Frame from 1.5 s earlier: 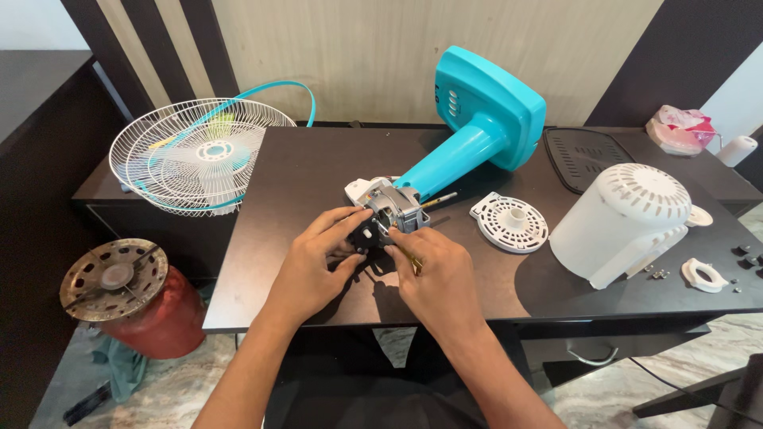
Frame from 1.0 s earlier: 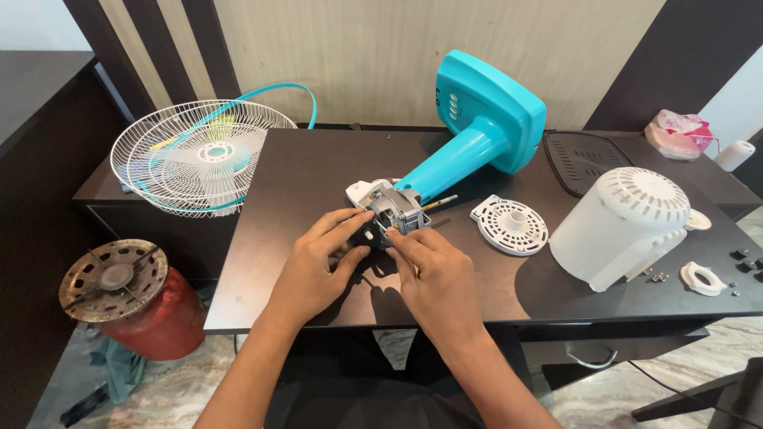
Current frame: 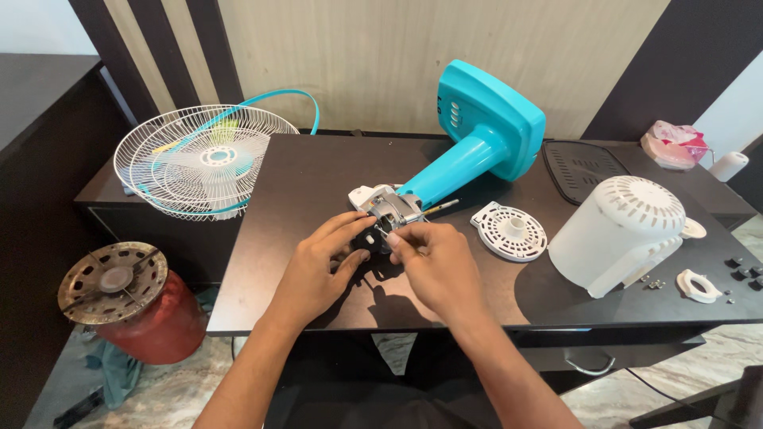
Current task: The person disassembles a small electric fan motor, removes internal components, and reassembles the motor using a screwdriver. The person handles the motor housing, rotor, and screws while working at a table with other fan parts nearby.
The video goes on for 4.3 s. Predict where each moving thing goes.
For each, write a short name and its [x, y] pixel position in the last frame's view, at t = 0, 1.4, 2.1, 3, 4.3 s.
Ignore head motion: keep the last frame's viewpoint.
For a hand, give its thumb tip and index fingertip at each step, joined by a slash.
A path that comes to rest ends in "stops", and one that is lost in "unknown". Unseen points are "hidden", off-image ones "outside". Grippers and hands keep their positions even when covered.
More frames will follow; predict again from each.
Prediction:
yellow-handled screwdriver: [395, 242] [403, 248] [424, 220] [464, 233] [448, 194]
metal fan motor assembly: [386, 219] [386, 218] [379, 204] [395, 181] [394, 189]
left hand: [367, 257]/[373, 218] [365, 257]/[372, 219] [352, 240]/[350, 196] [347, 169]/[348, 146] [365, 129]/[364, 132]
right hand: [393, 239]/[392, 240] [388, 243]/[396, 244] [413, 218]/[409, 226] [465, 236]/[452, 250] [449, 191]/[443, 218]

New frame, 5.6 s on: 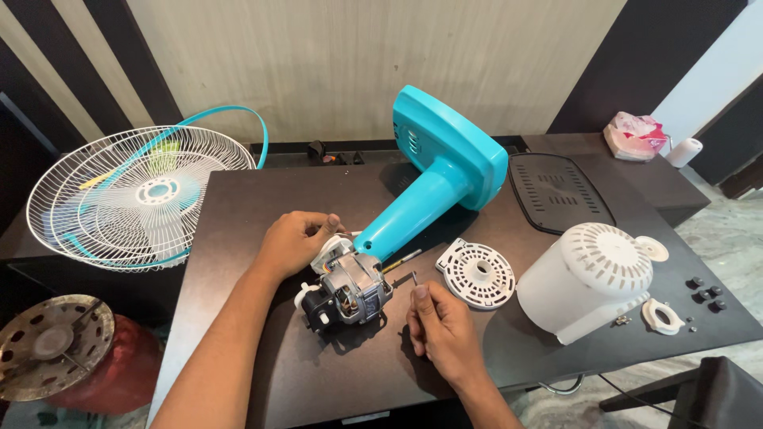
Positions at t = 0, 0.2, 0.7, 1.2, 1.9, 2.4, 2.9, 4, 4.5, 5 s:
yellow-handled screwdriver: [417, 287] [419, 286] [428, 279] [429, 309] [436, 321] [436, 320] [435, 322] [430, 323] [559, 354] [632, 311]
metal fan motor assembly: [346, 291] [347, 290] [352, 293] [351, 299] [357, 302] [356, 295] [350, 295] [348, 300] [349, 301] [353, 311]
left hand: [343, 218]/[340, 231] [346, 221]/[338, 231] [346, 216]/[334, 235] [337, 211]/[342, 215] [335, 232]/[342, 236] [336, 230]/[331, 234] [309, 209]/[305, 212] [362, 335]/[335, 272] [363, 336]/[334, 272] [366, 344]/[340, 278]
right hand: [420, 288]/[414, 317] [421, 287]/[415, 313] [428, 279]/[420, 270] [429, 280]/[420, 269] [437, 283]/[420, 276] [436, 286]/[418, 285] [436, 289]/[416, 289] [429, 288]/[412, 291] [517, 315]/[571, 310] [556, 311]/[659, 274]

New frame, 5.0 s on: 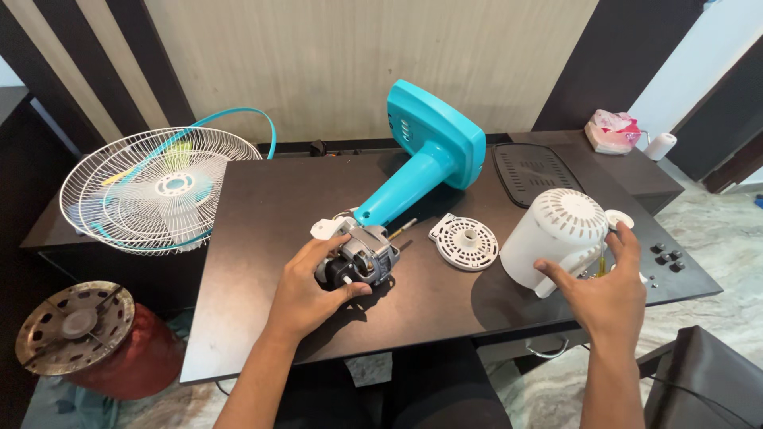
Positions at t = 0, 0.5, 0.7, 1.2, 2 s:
yellow-handled screwdriver: [602, 260] [596, 303] [539, 308] [405, 320] [524, 258]
white plastic motor housing: [554, 240] [545, 236] [399, 274] [293, 276] [268, 276]
left hand: [371, 293]/[346, 238] [367, 289]/[339, 240] [279, 306]/[307, 250] [242, 318]/[251, 258] [225, 315]/[226, 258]
right hand: [537, 265]/[624, 228] [520, 277]/[597, 236] [418, 312]/[438, 274] [358, 327]/[370, 280] [526, 228]/[527, 251]

